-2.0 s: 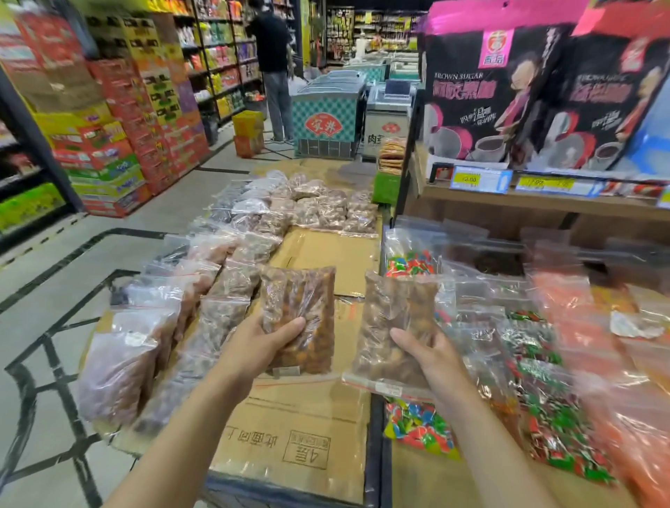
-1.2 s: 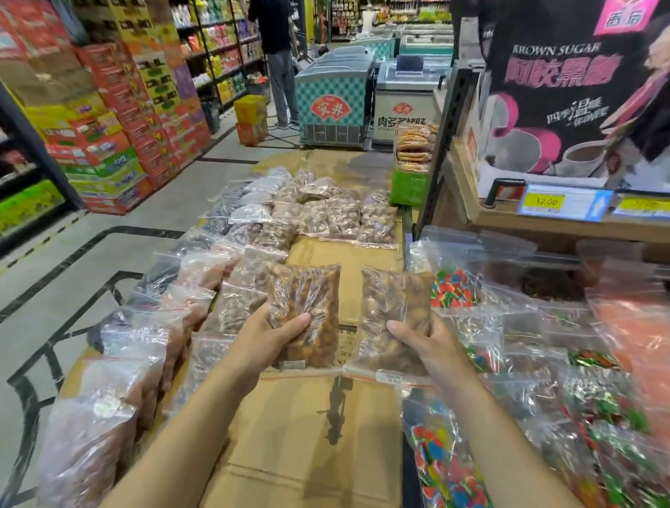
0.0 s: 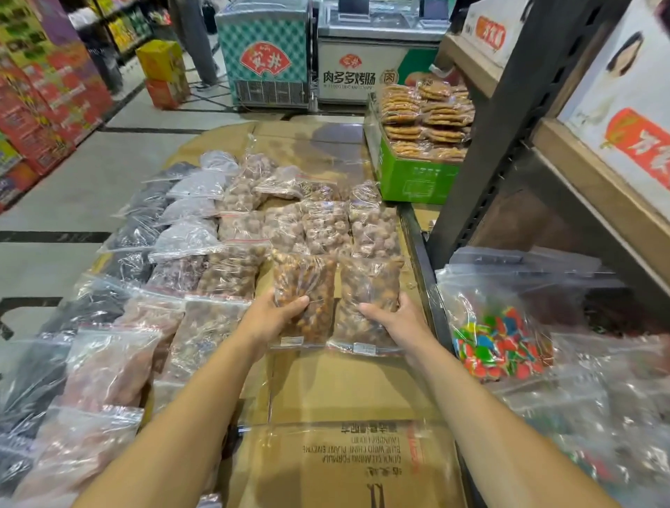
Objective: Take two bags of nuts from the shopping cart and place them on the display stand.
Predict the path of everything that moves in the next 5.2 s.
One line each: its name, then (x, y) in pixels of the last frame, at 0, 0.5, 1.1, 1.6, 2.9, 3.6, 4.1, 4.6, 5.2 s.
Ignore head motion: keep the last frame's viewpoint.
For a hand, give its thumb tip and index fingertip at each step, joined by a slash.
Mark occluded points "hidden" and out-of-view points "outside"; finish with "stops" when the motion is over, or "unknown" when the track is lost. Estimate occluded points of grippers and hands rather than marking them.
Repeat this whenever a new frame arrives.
bag of pale brown nuts: (367, 304) (362, 288) (363, 289) (364, 305) hidden hidden hidden hidden hidden
left hand: (311, 301)/(300, 297) (308, 287)/(304, 283) (315, 290)/(284, 285) (308, 360)/(287, 326) unknown
right hand: (352, 300)/(376, 288) (353, 285)/(375, 279) (364, 285)/(392, 277) (366, 362)/(384, 310) unknown

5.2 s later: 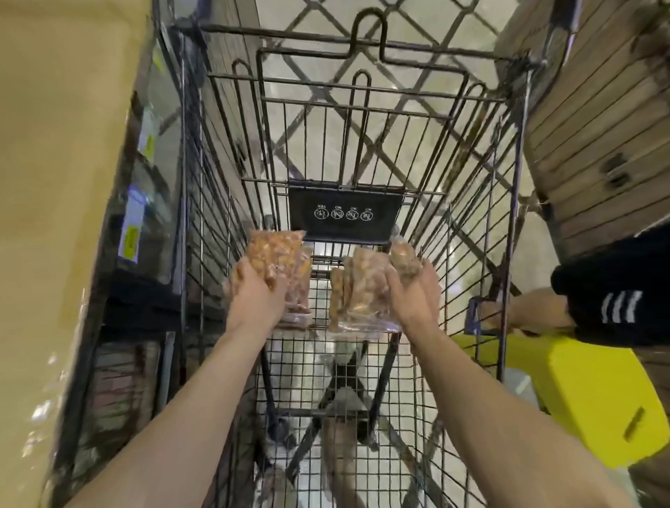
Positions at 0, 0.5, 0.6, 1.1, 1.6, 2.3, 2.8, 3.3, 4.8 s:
bag of golden-brown nuts: (277, 267) (276, 260) (276, 259) (276, 260) (283, 267) (289, 272) (288, 276) (184, 311) hidden
bag of pale brown nuts: (404, 260) (404, 257) (404, 258) (406, 257) (372, 282) (371, 284) (377, 287) (352, 277) hidden
left hand: (286, 275)/(250, 257) (286, 264)/(243, 253) (286, 263)/(243, 253) (287, 262)/(248, 258) (289, 265)/(258, 266) (313, 278)/(274, 272) (307, 279)/(279, 274) (208, 333)/(168, 302) unknown
right hand: (389, 263)/(416, 261) (393, 271)/(408, 266) (402, 266)/(410, 265) (401, 259)/(418, 247) (381, 282)/(388, 271) (365, 279)/(373, 275) (380, 286)/(379, 278) (361, 296)/(354, 259) unknown

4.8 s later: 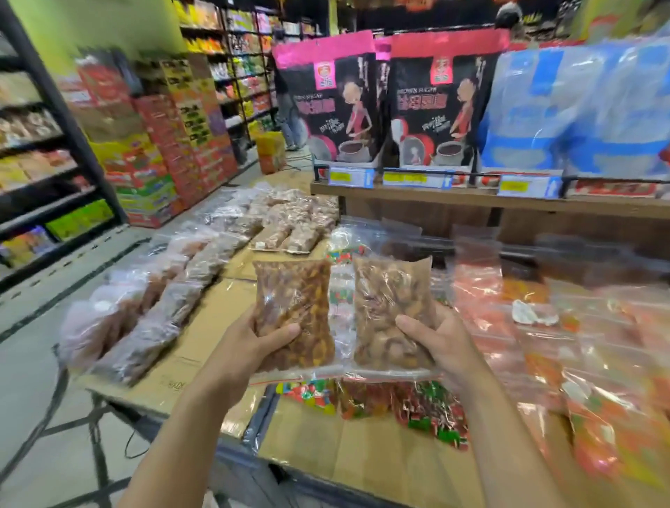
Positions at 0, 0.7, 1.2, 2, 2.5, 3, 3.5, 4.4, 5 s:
bag of golden-brown nuts: (294, 317) (224, 280) (211, 262) (243, 250) (251, 253) (251, 254) (250, 254) (250, 254) hidden
bag of pale brown nuts: (393, 317) (301, 275) (262, 261) (275, 252) (281, 257) (281, 259) (281, 261) (281, 261) hidden
left hand: (297, 331)/(295, 306) (223, 286)/(224, 274) (208, 263)/(213, 261) (241, 241)/(243, 250) (251, 253)/(249, 246) (248, 254)/(243, 252) (235, 258)/(233, 255) (382, 337)/(382, 311) outside
right hand: (397, 326)/(397, 313) (302, 275)/(308, 274) (258, 257)/(269, 262) (268, 247)/(281, 249) (277, 254)/(288, 255) (282, 253)/(300, 258) (266, 262)/(285, 247) (416, 355)/(456, 338) outside

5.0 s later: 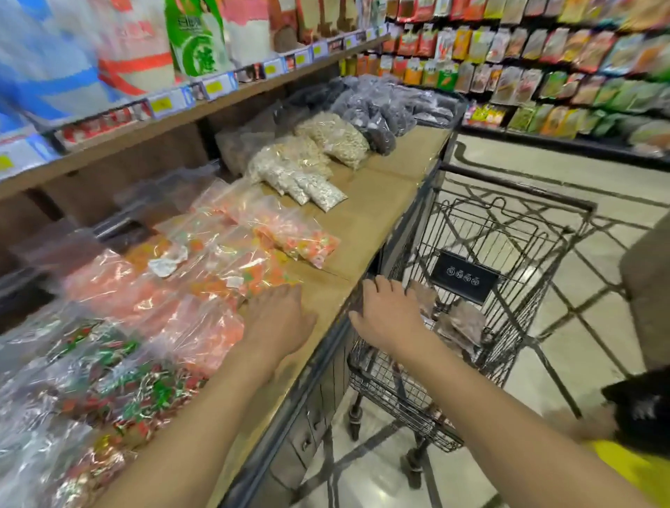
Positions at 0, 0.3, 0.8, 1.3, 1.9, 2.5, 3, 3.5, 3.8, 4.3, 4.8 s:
bag of golden-brown nuts: (422, 297) (422, 297) (422, 297) (422, 297) (422, 297) (421, 300) (419, 303) (422, 302) (421, 294) (415, 270) (349, 239)
bag of pale brown nuts: (465, 322) (465, 322) (465, 322) (465, 322) (465, 322) (466, 321) (464, 319) (464, 317) (463, 311) (464, 271) (418, 235)
left hand: (314, 309)/(297, 287) (364, 297)/(352, 284) (400, 285)/(397, 277) (426, 279)/(420, 274) (433, 287)/(427, 286) (431, 295)/(411, 295) (429, 304)/(415, 303) (432, 302)/(422, 298) (428, 291)/(420, 290) (419, 267)/(412, 263) (361, 240)/(342, 234)
right hand: (351, 307)/(368, 283) (392, 310)/(410, 289) (427, 296)/(452, 280) (451, 295)/(473, 279) (466, 297)/(479, 300) (467, 314)/(475, 329) (461, 307)/(463, 323) (462, 312)/(469, 318) (458, 304)/(470, 314) (458, 266)/(470, 269) (414, 229)/(426, 222)

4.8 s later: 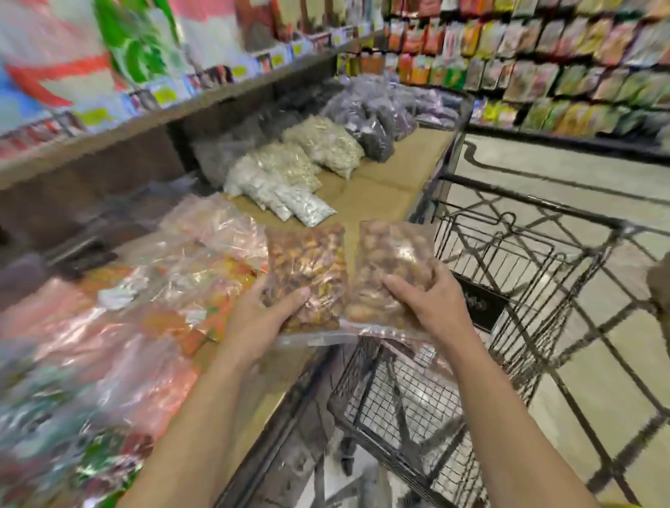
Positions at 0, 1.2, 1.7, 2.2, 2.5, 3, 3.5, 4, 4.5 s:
bag of golden-brown nuts: (307, 281) outside hidden hidden hidden hidden hidden outside outside
bag of pale brown nuts: (392, 278) outside outside hidden hidden outside outside outside outside
left hand: (315, 287)/(298, 274) outside unknown
right hand: (380, 277)/(406, 257) outside outside unknown

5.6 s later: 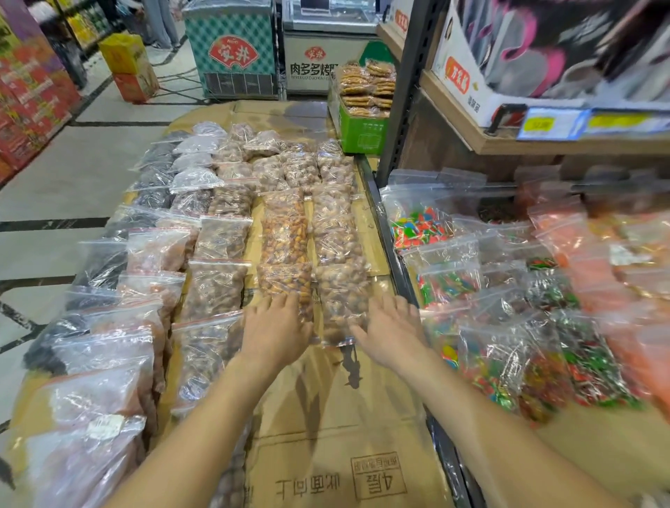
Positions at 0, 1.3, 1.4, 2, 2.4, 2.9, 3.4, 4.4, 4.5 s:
left hand: (311, 316)/(294, 296) outside outside outside outside outside outside outside outside
right hand: (353, 320)/(372, 295) outside outside outside outside outside outside outside outside

